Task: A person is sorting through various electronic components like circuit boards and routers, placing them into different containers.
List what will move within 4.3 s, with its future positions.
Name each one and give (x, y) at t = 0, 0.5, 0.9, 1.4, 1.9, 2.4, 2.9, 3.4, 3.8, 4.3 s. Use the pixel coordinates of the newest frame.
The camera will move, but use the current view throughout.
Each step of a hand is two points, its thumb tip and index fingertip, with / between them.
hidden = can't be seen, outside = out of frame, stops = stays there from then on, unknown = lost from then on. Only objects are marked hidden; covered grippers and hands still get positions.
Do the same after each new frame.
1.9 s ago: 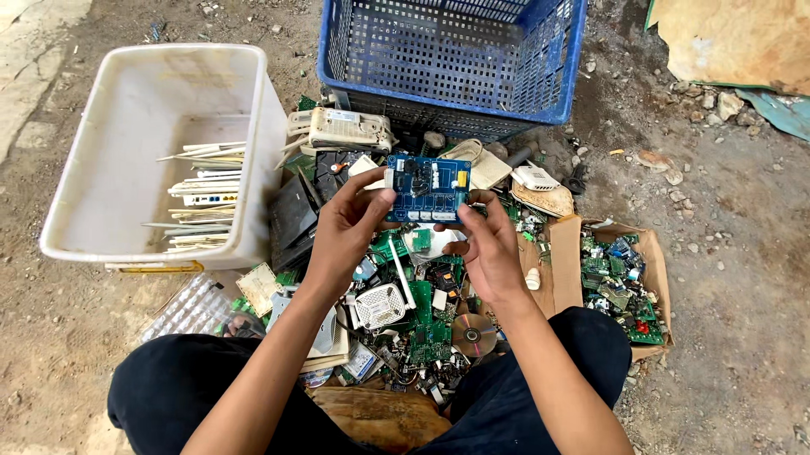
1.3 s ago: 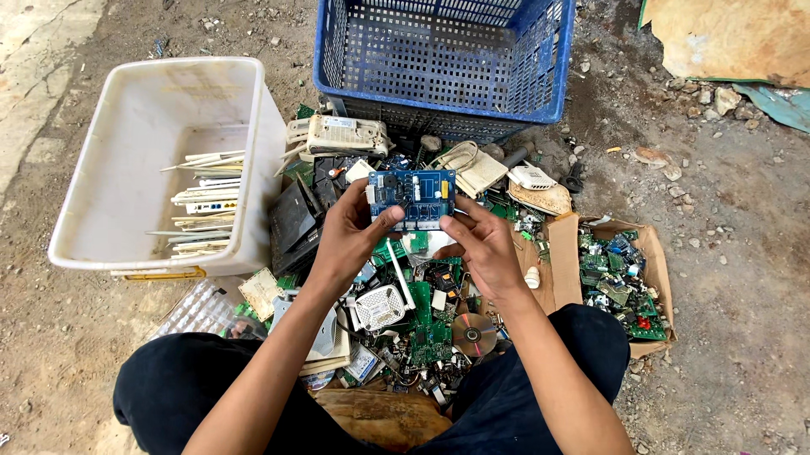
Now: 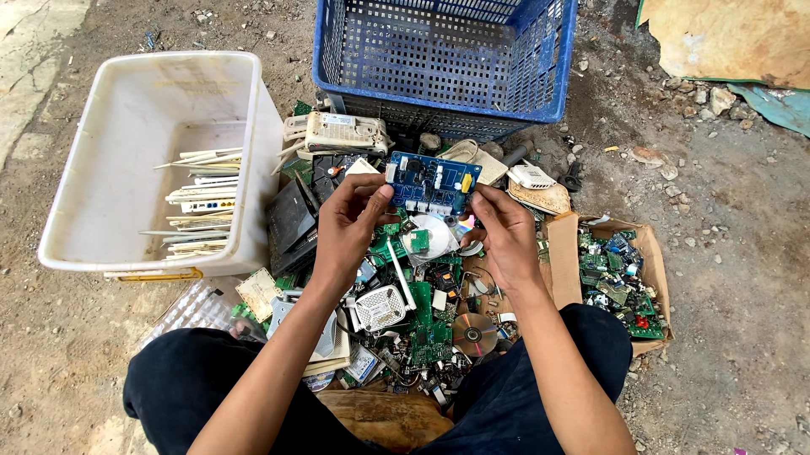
blue circuit board: (432, 185) (437, 185) (436, 188) (541, 210) (651, 284) (631, 262) stops
long green circuit board with white connectors: hidden hidden hidden hidden hidden hidden hidden (440, 273) (500, 251) (440, 205)
left hand: (389, 188)/(391, 178) (386, 187)/(396, 165) (398, 195)/(397, 164) (450, 219)/(447, 180) (428, 297)/(434, 283) (463, 323)/(460, 319) (471, 304)/(468, 300) (462, 304)/(458, 301) (460, 275)/(457, 263) (412, 204)/(417, 196)
right hand: (477, 200)/(469, 187) (491, 197)/(480, 173) (484, 205)/(487, 174) (593, 232)/(603, 199) (676, 302)/(679, 294) (651, 275)/(656, 267) (517, 298)/(513, 292) (447, 278)/(445, 285) (511, 257)/(513, 246) (468, 216)/(466, 206)

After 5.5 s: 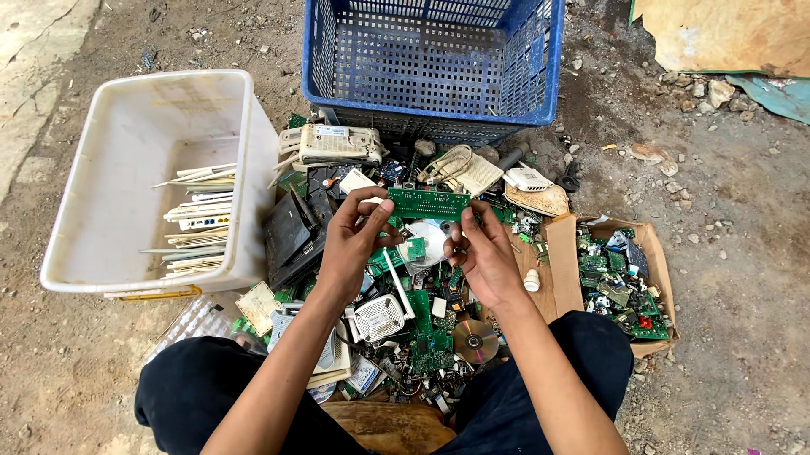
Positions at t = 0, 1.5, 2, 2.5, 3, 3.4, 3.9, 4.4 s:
long green circuit board with white connectors: (428, 205) (435, 201) (436, 201) (435, 201) (435, 202) (432, 202) (565, 219) (625, 246)
left hand: (390, 201)/(390, 194) (394, 210)/(399, 188) (398, 212)/(401, 187) (402, 216)/(400, 186) (401, 216)/(399, 188) (398, 215)/(395, 188) (406, 223)/(407, 204) (390, 291)/(389, 276)
right hand: (468, 211)/(462, 212) (477, 213)/(473, 204) (478, 210)/(474, 202) (476, 213)/(472, 204) (472, 216)/(469, 203) (465, 223)/(467, 202) (616, 243)/(620, 222) (639, 250)/(651, 246)

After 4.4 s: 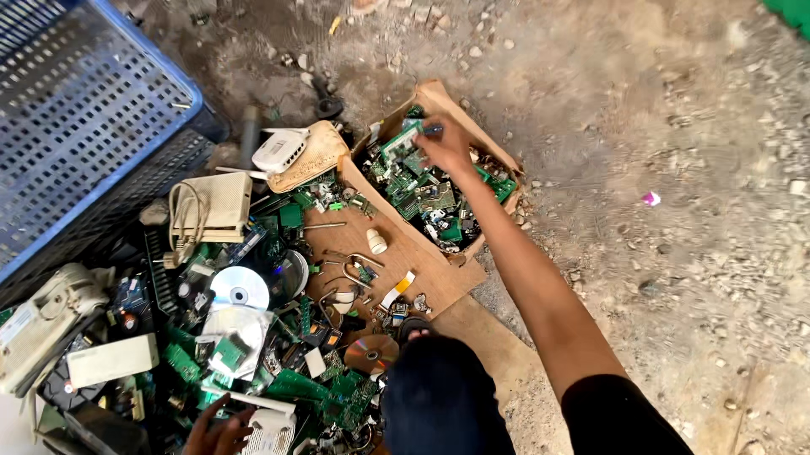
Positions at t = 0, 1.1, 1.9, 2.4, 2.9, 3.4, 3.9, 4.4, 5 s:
long green circuit board with white connectors: (404, 142) (379, 143) (379, 143) hidden hidden hidden hidden hidden hidden
black rectangular module with orange patches: (323, 334) hidden (317, 336) outside outside outside outside outside outside
left hand: (235, 423)/(227, 398) (263, 413)/(264, 394) outside/(239, 420) outside outside outside outside outside outside
right hand: (414, 140)/(421, 123) (351, 328)/(347, 312) (335, 331)/(337, 324) (129, 389)/(129, 379) outside (102, 431)/(102, 420) (118, 420)/(93, 394) (104, 413)/(75, 389) (117, 414)/(85, 411)

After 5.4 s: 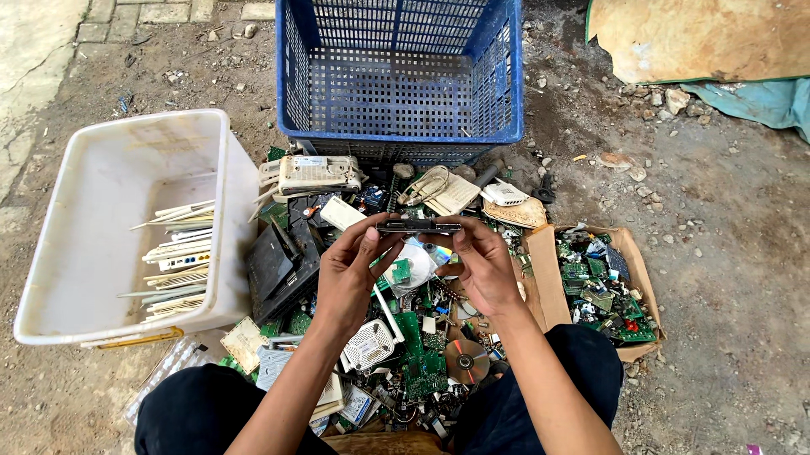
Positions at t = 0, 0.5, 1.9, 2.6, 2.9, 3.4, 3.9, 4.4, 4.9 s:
black rectangular module with orange patches: (419, 226) (409, 226) (590, 248) (577, 241) stops
green circuit board with metal dividers: hidden hidden hidden hidden hidden hidden hidden (455, 317) (407, 229)
left hand: (376, 232)/(386, 216) (367, 228)/(377, 212) (439, 272)/(438, 267) (403, 305)/(402, 308) (409, 307)/(409, 312) (416, 306)/(418, 311) (401, 313)/(405, 316) (398, 313)/(401, 309) (366, 245)/(365, 224)
right hand: (455, 231)/(441, 218) (437, 242)/(430, 223) (605, 256)/(598, 244) (577, 245)/(602, 246) (551, 265)/(553, 264) (462, 340)/(466, 324) (455, 324)/(457, 322) (458, 323)/(461, 316) (436, 222)/(439, 202)

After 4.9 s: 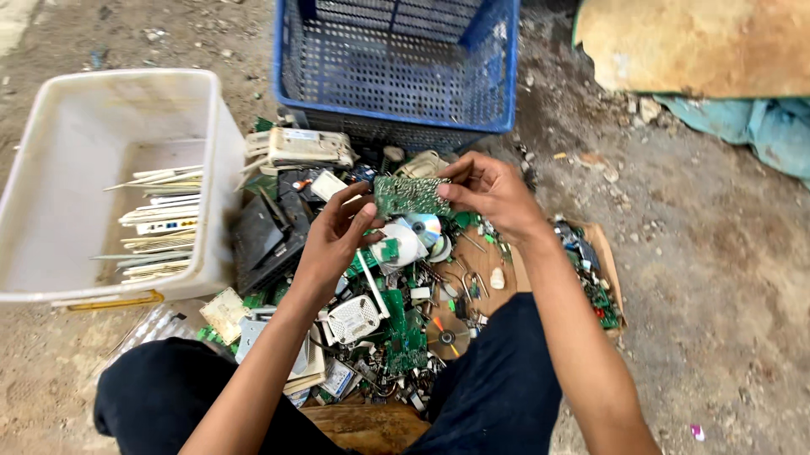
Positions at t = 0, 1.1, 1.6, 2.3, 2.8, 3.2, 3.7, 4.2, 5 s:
green circuit board with metal dividers: (411, 196) (380, 196) (381, 193) (379, 195) (380, 194) (381, 193) (384, 194) (434, 208) (579, 240)
left hand: (372, 207)/(368, 189) (346, 199)/(347, 184) (344, 197)/(354, 183) (343, 199)/(336, 183) (344, 199)/(339, 184) (346, 200)/(341, 181) (351, 201)/(349, 183) (383, 212)/(391, 202) (393, 295)/(386, 291)
right hand: (440, 190)/(443, 173) (420, 199)/(422, 189) (425, 200)/(425, 192) (427, 205)/(424, 189) (421, 211)/(423, 186) (423, 209)/(424, 186) (422, 206)/(424, 171) (448, 219)/(452, 197) (590, 238)/(593, 239)

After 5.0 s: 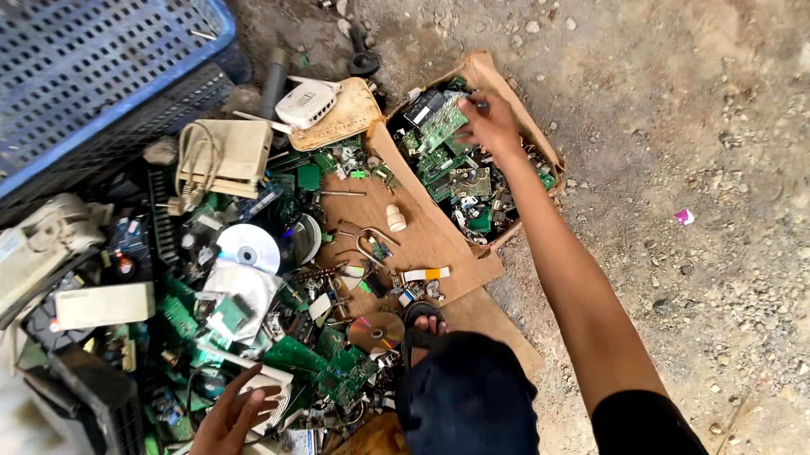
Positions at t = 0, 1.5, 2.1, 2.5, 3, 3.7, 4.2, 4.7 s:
small green circuit board with edge pins: (332, 343) (328, 356) outside outside outside outside outside outside
left hand: (257, 389)/(259, 367) outside/(235, 441) outside outside outside outside outside outside
right hand: (458, 105)/(466, 97) (350, 352)/(340, 342) (102, 372)/(80, 332) outside outside outside outside outside

